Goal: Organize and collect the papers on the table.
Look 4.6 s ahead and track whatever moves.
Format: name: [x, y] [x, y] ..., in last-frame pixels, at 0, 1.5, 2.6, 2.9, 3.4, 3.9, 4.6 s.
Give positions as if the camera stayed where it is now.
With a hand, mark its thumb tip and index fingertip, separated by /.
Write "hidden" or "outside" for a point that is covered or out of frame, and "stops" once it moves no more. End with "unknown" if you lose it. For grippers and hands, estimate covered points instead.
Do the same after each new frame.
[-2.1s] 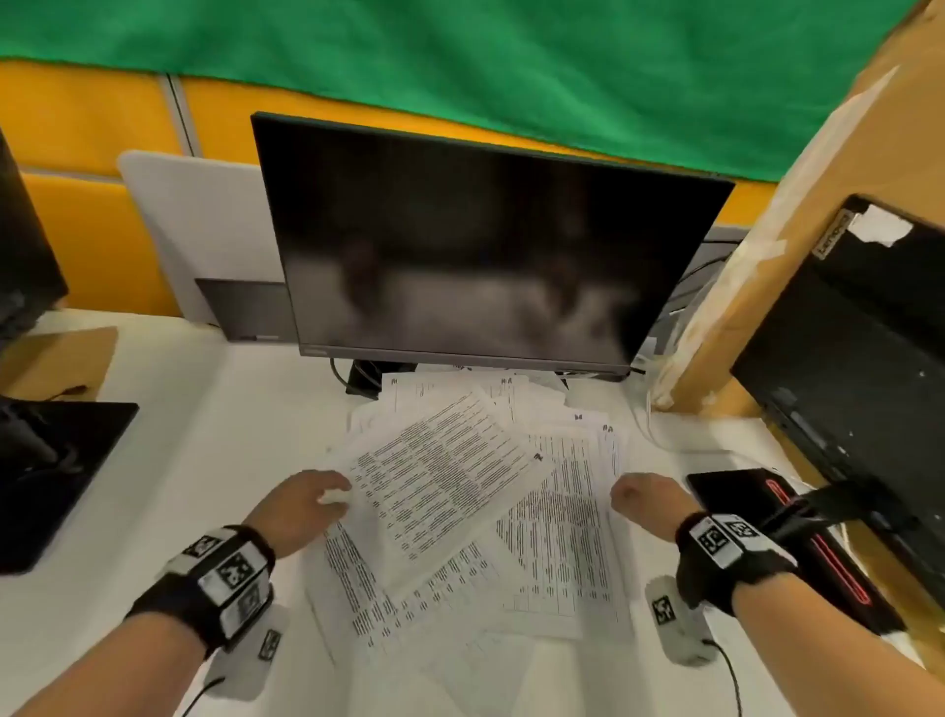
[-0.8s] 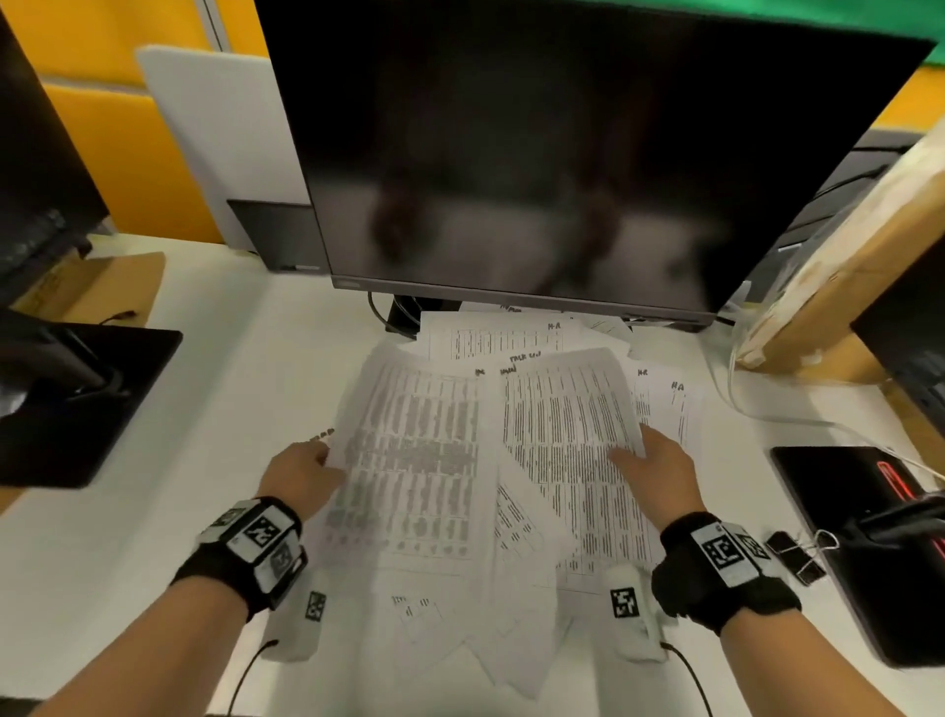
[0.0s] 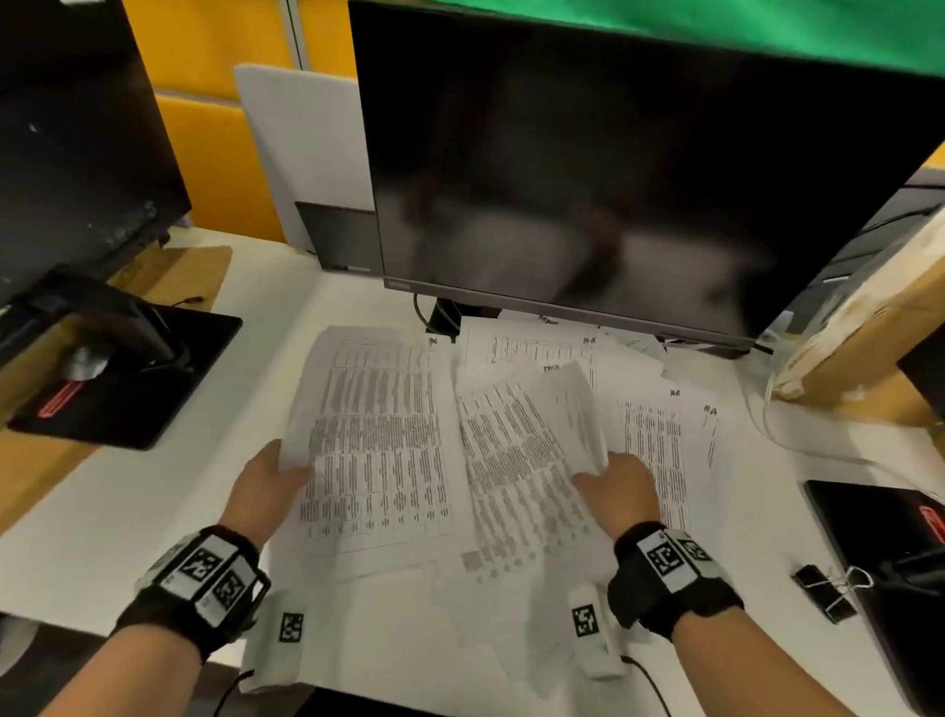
stack of printed papers: [443, 458] [501, 479] [427, 429] [406, 442] [411, 441] [405, 438] [526, 445]
left hand: [309, 468]/[309, 451] [452, 499]/[446, 479] [385, 442]/[379, 422] [365, 462]/[360, 442] [372, 456]/[368, 437] [367, 454]/[362, 438] [418, 439]/[427, 432]
right hand: [579, 474]/[574, 480] [577, 479]/[585, 465] [613, 495]/[626, 503] [585, 496]/[597, 467] [669, 518]/[692, 497] [713, 477]/[699, 461] [647, 454]/[642, 433]

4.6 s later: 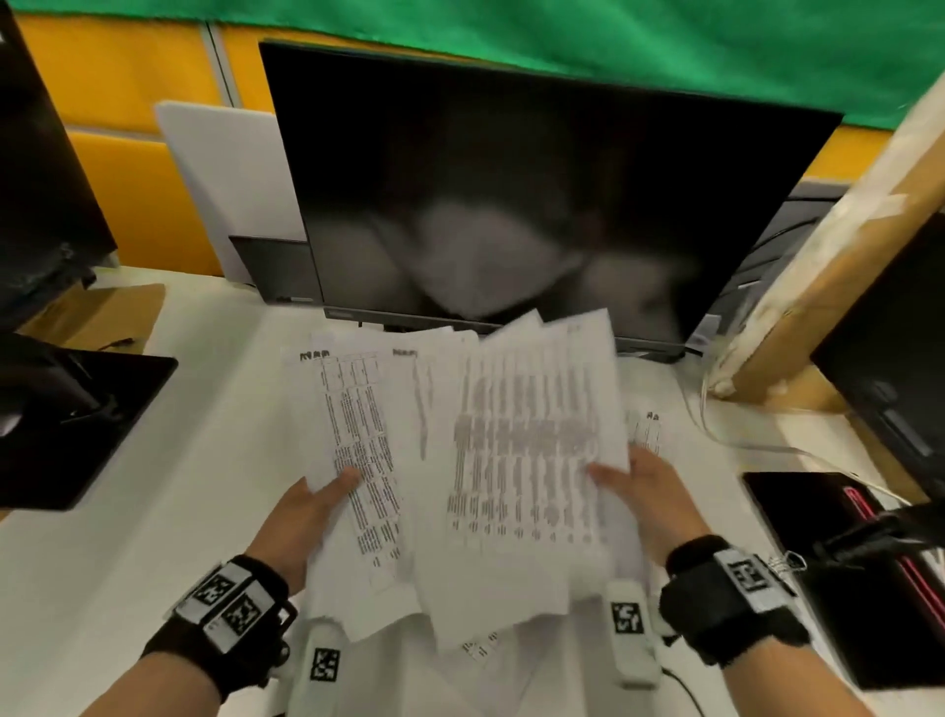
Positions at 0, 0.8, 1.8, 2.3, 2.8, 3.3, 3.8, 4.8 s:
stack of printed papers: [472, 466] [598, 415] [697, 380] [713, 387] [712, 368] [682, 358] [686, 355] [672, 384]
left hand: [363, 470]/[373, 462] [432, 495]/[420, 456] [445, 476]/[429, 467] [444, 472]/[452, 449] [402, 512]/[402, 507] [336, 510]/[336, 494] [393, 456]/[391, 464] [361, 464]/[361, 449]
right hand: [590, 464]/[584, 443] [632, 461]/[639, 440] [727, 440]/[739, 416] [742, 453]/[759, 422] [740, 433]/[761, 403] [715, 425]/[730, 399] [724, 425]/[741, 395] [718, 437]/[726, 418]

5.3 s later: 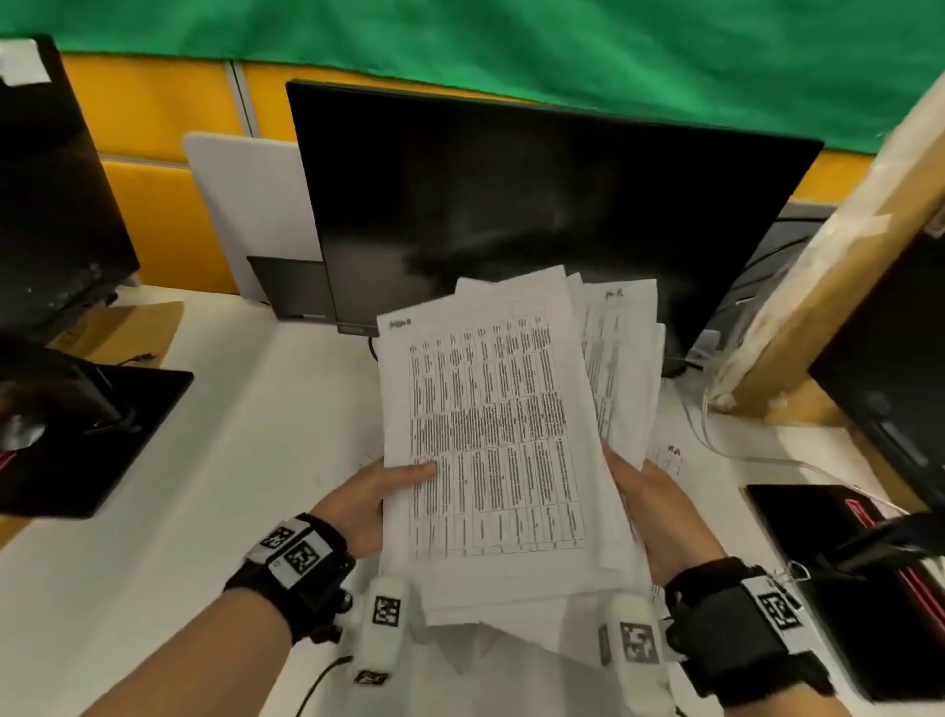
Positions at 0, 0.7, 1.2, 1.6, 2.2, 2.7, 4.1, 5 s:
stack of printed papers: [502, 451] [402, 460] [430, 457] [441, 457] [509, 356] [501, 396] [518, 429] [515, 417]
left hand: [451, 476]/[454, 462] [353, 492]/[352, 469] [384, 488]/[383, 465] [405, 465]/[402, 451] [430, 412]/[420, 361] [451, 385]/[435, 346] [417, 303]/[418, 325] [466, 385]/[455, 374]
right hand: [587, 439]/[567, 448] [634, 549]/[695, 519] [691, 412]/[687, 393] [686, 406]/[680, 387] [567, 423]/[571, 374] [564, 376]/[578, 346] [574, 417]/[571, 386] [589, 389]/[583, 362]

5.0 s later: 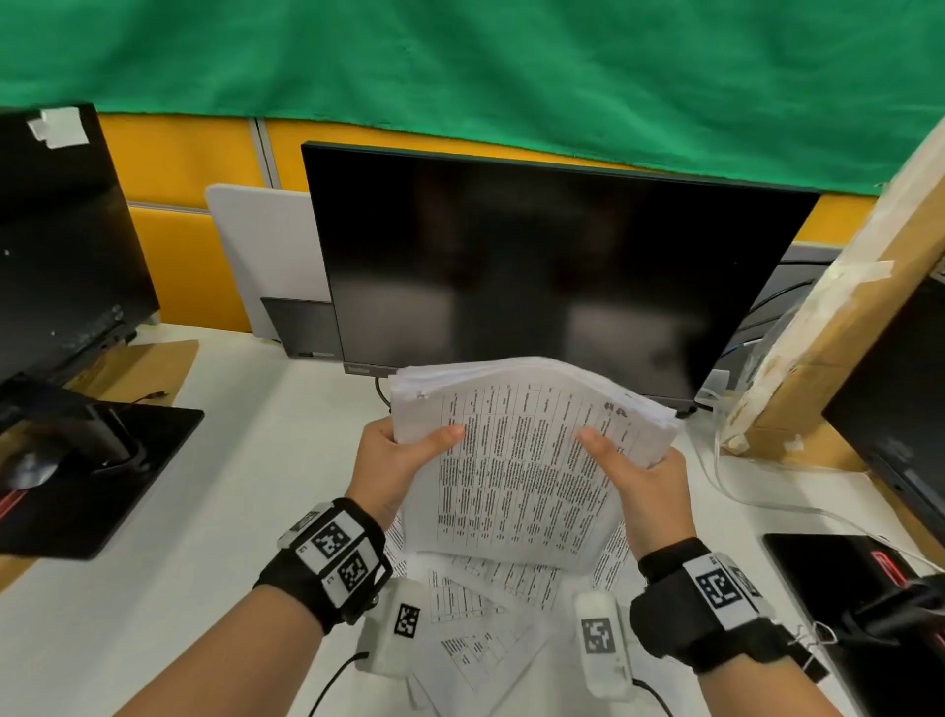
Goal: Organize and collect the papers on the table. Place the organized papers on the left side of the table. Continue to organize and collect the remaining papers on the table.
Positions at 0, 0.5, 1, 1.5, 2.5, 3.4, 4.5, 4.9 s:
stack of printed papers: [517, 466] [516, 471] [510, 434] hidden hidden [252, 452] stops
second stack of printed papers: [487, 621] [487, 621] [487, 621] [487, 621] [487, 621] [487, 621] [487, 495] [373, 516]
left hand: [468, 432]/[457, 419] [470, 472]/[453, 445] [438, 509]/[436, 490] unknown
right hand: [590, 440]/[585, 410] [561, 475]/[576, 446] [551, 440]/[562, 403] unknown

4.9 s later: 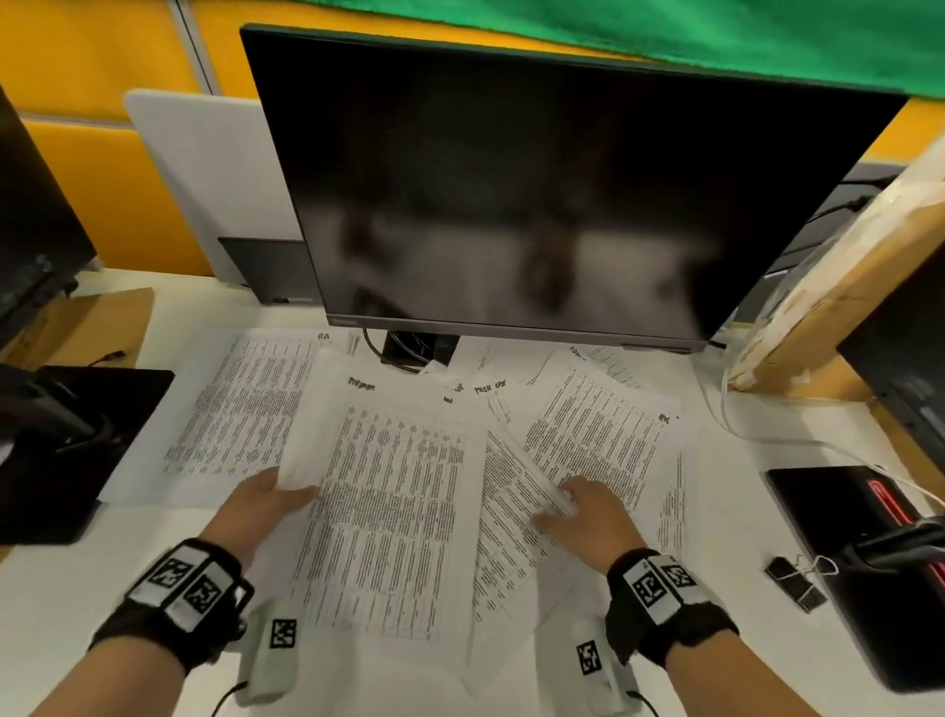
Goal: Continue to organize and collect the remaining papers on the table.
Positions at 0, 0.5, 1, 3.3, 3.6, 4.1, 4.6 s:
second stack of printed papers: [387, 510] [374, 502] [398, 485] [398, 492] [467, 498] [430, 493] [356, 490]
left hand: [319, 489]/[317, 483] [294, 492]/[297, 482] [328, 490]/[332, 470] [327, 494]/[325, 471] [361, 479]/[360, 472] [353, 489]/[346, 464] [272, 484]/[264, 467]
right hand: [531, 513]/[562, 481] [608, 524]/[634, 528] [670, 486]/[673, 483] [857, 397]/[835, 408] [609, 496]/[600, 500] [548, 492]/[569, 472] [564, 510]/[587, 513]

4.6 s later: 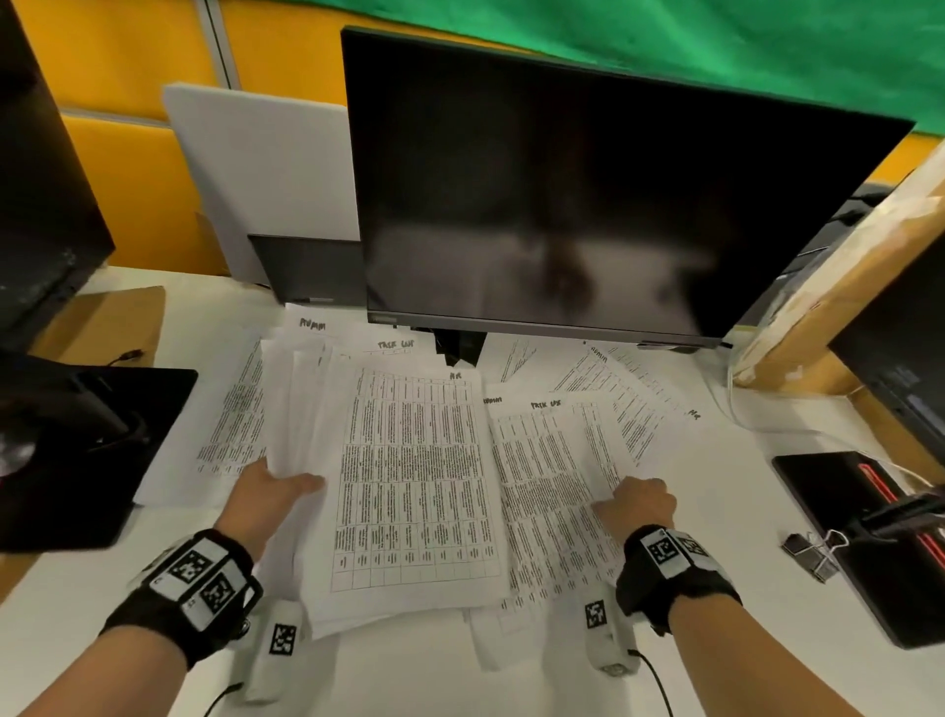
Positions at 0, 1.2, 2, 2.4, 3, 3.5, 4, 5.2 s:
second stack of printed papers: [402, 485] [412, 480] [571, 484] [677, 486] [730, 483] [727, 478] [697, 477] [683, 465]
left hand: [323, 479]/[308, 464] [331, 482]/[321, 463] [520, 442]/[515, 455] [519, 454]/[523, 456] [540, 470]/[471, 417] [539, 465]/[514, 467] [494, 522]/[463, 503] [525, 466]/[501, 419]
right hand: [599, 499]/[618, 501] [693, 456]/[693, 454] [630, 504]/[615, 466] [739, 505]/[730, 485] [800, 501]/[791, 479] [795, 492]/[788, 473] [757, 495]/[748, 469] [767, 489]/[748, 458]

